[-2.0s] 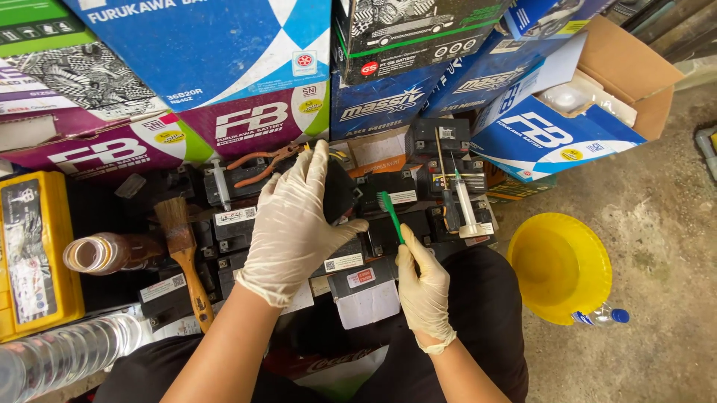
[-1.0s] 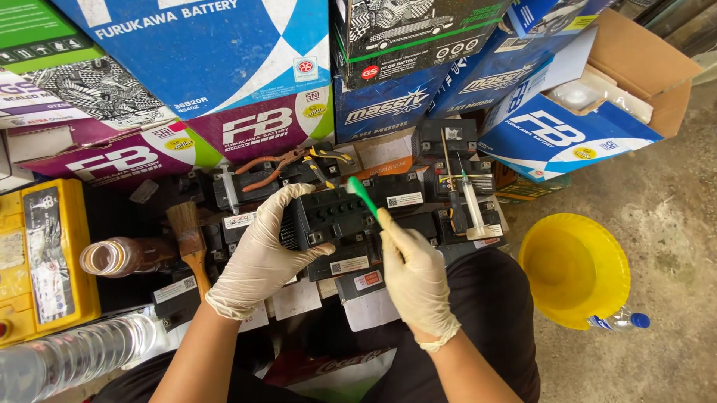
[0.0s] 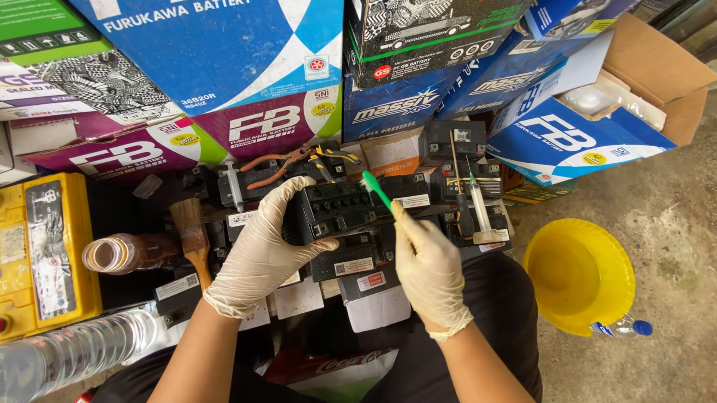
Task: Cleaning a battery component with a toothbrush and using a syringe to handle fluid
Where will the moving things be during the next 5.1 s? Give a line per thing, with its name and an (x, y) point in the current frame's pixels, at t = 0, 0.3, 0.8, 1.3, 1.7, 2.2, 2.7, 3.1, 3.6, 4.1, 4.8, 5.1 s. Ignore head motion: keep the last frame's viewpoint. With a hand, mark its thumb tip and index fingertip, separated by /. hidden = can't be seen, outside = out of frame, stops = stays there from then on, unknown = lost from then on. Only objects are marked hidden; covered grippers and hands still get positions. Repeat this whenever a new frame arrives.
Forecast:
small black battery: (334, 212) (330, 210) (324, 194) (325, 193) (323, 195) (329, 191) (328, 189) (331, 190) (330, 193) (330, 194) (313, 203) (301, 211)
green toothbrush: (382, 196) (352, 203) (357, 187) (360, 189) (341, 189) (361, 175) (366, 166) (365, 168) (381, 157) (364, 174) (363, 198) (346, 213)
left hand: (335, 245)/(313, 181) (336, 244)/(313, 177) (342, 221)/(316, 156) (343, 220)/(319, 155) (339, 222)/(311, 160) (349, 212)/(310, 155) (348, 207)/(305, 152) (350, 206)/(308, 152) (349, 208)/(306, 154) (349, 208)/(305, 156) (326, 231)/(287, 179) (316, 243)/(277, 195)
right hand: (400, 228)/(395, 202) (377, 232)/(369, 210) (383, 215)/(372, 191) (378, 218)/(372, 190) (360, 221)/(356, 197) (383, 201)/(373, 177) (392, 187)/(377, 166) (382, 192)/(374, 169) (399, 179)/(392, 161) (386, 205)/(375, 177) (381, 227)/(378, 200) (364, 247)/(361, 217)

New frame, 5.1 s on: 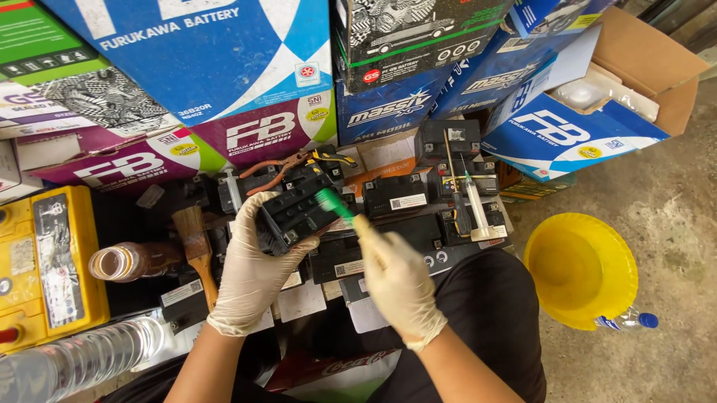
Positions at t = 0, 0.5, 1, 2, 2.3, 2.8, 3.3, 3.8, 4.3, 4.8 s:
small black battery: (299, 213) (312, 211) (313, 212) (316, 211) (316, 209) (334, 201) (341, 201) (332, 196) (327, 196) (320, 197)
green toothbrush: (343, 213) (359, 207) (327, 232) (315, 245) (376, 203) (391, 203) (385, 197) (371, 192) (344, 204) (364, 216)
left hand: (315, 243)/(276, 198) (328, 240)/(290, 197) (326, 241)/(287, 200) (327, 241)/(291, 192) (325, 240)/(286, 190) (358, 239)/(316, 168) (359, 228)/(336, 169) (345, 223)/(321, 168) (339, 223)/(314, 164) (333, 226)/(308, 169)
right hand: (362, 246)/(358, 216) (378, 245)/(374, 216) (357, 262)/(343, 239) (339, 274)/(330, 253) (392, 237)/(388, 214) (408, 232)/(405, 210) (401, 225)/(396, 202) (384, 229)/(383, 200) (363, 250)/(363, 215) (382, 255)/(380, 225)

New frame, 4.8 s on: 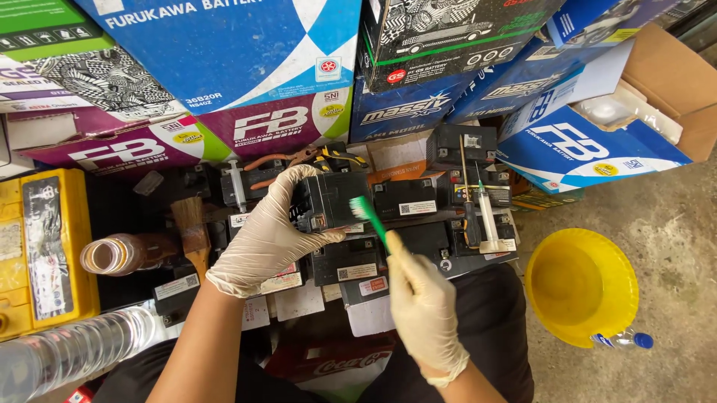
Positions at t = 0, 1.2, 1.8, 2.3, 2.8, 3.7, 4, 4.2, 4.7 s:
green toothbrush: (376, 224) (352, 232) (380, 190) (375, 189) (344, 218) (358, 216) (393, 205) (403, 202) (389, 185)
right hand: (392, 265)/(393, 235) (370, 274)/(373, 245) (392, 228)/(392, 201) (388, 226)/(388, 199) (364, 261)/(363, 228) (373, 258)/(375, 228) (402, 244)/(405, 219) (413, 240)/(416, 213) (403, 225)/(404, 197)

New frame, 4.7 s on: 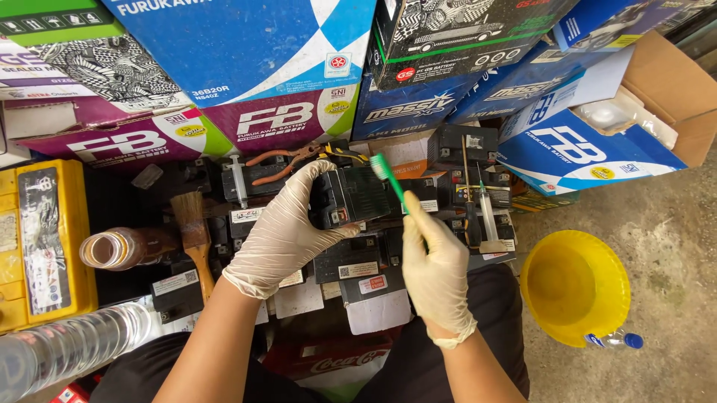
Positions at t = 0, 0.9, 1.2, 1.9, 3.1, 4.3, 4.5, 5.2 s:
green toothbrush: (394, 184) (397, 184) (382, 207) (376, 203) (367, 180) (370, 180) (375, 193) (394, 223)
left hand: (357, 231)/(338, 167) (365, 228)/(341, 165) (368, 226)/(343, 163) stops
right hand: (407, 224)/(409, 195) (413, 224)/(412, 194) (401, 248)/(398, 212) (396, 246)/(393, 209) (390, 221)/(383, 188) (388, 223)/(384, 187) (392, 239)/(390, 200) (409, 262)/(408, 225)

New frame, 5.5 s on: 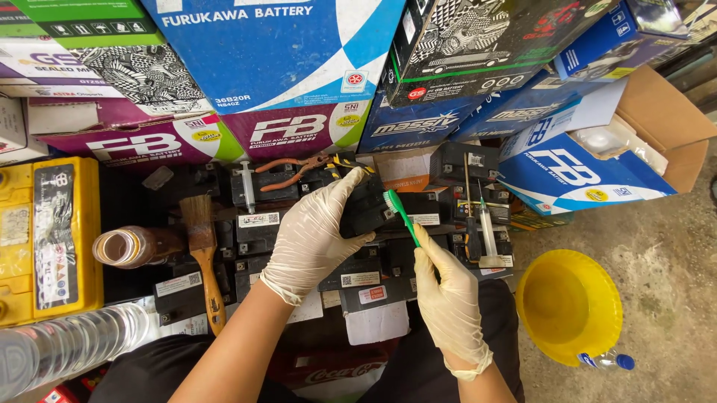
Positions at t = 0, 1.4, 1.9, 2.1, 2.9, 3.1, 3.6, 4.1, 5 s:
small black battery: (363, 205) (350, 214) (350, 210) (332, 204) (361, 200) (357, 200) stops
green toothbrush: (406, 219) (371, 198) (368, 219) (365, 234) (376, 201) (344, 217) (365, 190) (349, 219) (354, 248)
left hand: (367, 237)/(359, 172) (346, 246)/(326, 195) (349, 244)/(336, 179) (340, 236)/(327, 168) (372, 228)/(346, 165) (366, 233)/(310, 147) (363, 236)/(295, 154) (362, 235)/(299, 152) (367, 238)/(311, 155)
right hand: (418, 255)/(417, 227) (387, 235)/(383, 205) (392, 259)/(387, 225) (391, 267)/(385, 240) (398, 234)/(391, 204) (369, 254)/(359, 223) (388, 224)/(380, 196) (374, 259)/(368, 227) (375, 284)/(372, 256)

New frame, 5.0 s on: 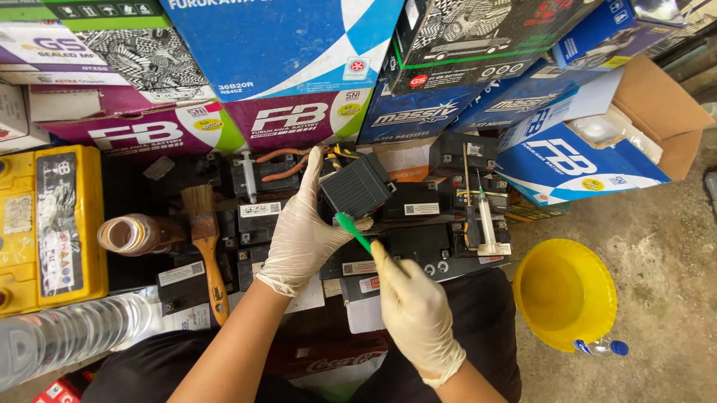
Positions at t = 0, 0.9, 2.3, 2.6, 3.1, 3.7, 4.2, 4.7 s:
small black battery: (355, 190) (356, 189) (355, 195) (359, 196) (362, 195) (356, 206) (351, 205) (346, 207)
green toothbrush: (357, 235) (351, 193) (383, 182) (392, 167) (397, 162) (404, 175) (386, 220) (377, 228)
left hand: (370, 225)/(314, 143) (367, 223)/(308, 144) (369, 228)/(329, 177) (363, 230)/(334, 181) (378, 242)/(333, 165) (356, 243)/(338, 177) (349, 237)/(332, 167) (344, 244)/(304, 173)
right hand: (378, 270)/(376, 243) (375, 232)/(367, 198) (346, 239)/(396, 173) (346, 230)/(392, 162) (354, 207)/(374, 178) (392, 196)/(394, 199) (399, 260)/(399, 225) (393, 266)/(393, 231)

